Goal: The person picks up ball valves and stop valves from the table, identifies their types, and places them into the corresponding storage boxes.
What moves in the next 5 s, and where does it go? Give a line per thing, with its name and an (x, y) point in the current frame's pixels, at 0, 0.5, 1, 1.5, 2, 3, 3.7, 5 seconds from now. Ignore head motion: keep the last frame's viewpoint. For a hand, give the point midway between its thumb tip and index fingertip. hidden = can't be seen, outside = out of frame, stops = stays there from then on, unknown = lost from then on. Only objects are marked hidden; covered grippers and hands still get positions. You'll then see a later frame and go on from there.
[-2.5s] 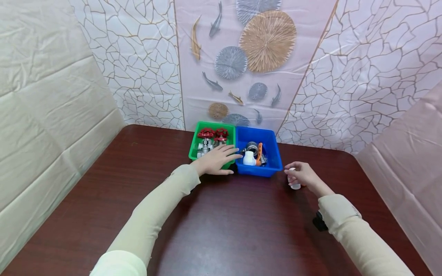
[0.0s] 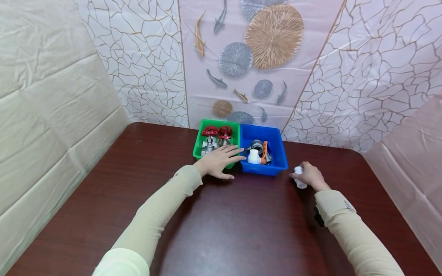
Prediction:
white plastic valve: (300, 177) (302, 177) (302, 174) (303, 169) (301, 162) (279, 152) (271, 150) hidden
right hand: (299, 171) (300, 171) (301, 168) (302, 163) (300, 156) (278, 146) (269, 146) unknown

